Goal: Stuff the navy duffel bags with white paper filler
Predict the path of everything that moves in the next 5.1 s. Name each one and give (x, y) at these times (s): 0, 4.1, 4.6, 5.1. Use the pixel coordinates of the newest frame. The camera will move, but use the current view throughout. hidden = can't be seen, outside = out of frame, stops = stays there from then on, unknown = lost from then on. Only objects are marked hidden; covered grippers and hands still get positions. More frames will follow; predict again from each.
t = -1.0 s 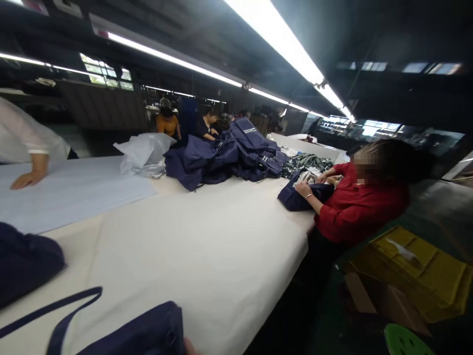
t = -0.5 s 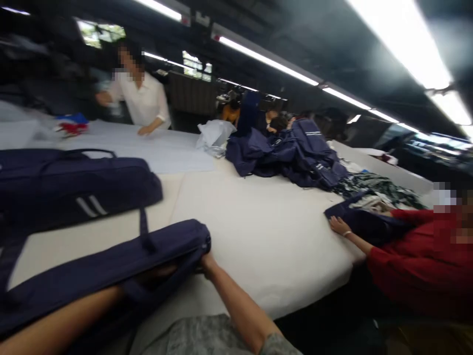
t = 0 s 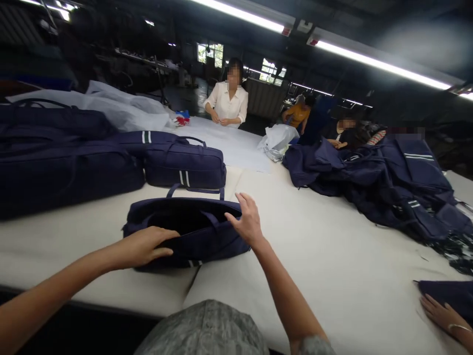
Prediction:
large white paper sheet: (318, 264) hidden hidden (256, 243)

